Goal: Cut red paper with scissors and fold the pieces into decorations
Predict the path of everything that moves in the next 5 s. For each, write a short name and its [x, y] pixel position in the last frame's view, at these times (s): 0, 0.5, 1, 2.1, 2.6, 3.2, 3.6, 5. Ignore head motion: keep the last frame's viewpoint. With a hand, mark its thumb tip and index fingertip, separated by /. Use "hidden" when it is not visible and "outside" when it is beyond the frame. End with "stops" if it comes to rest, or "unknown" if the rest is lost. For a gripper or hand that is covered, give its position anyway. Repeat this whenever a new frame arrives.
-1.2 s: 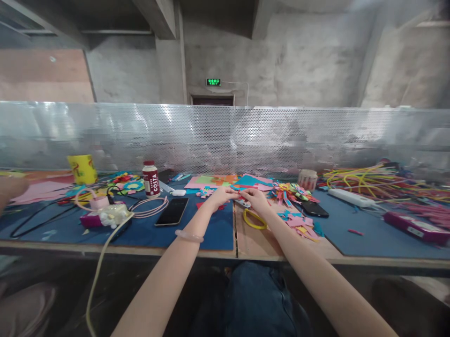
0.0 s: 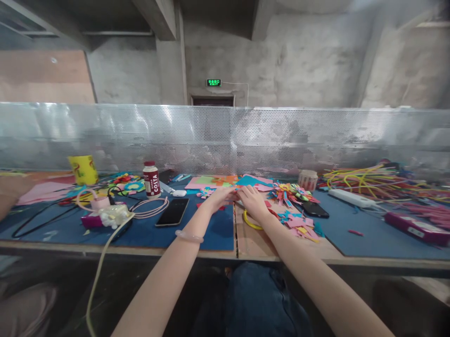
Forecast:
right hand: [239, 197]/[238, 196] [245, 191]/[241, 187] [240, 193]/[237, 190] [244, 192]/[243, 196] stops

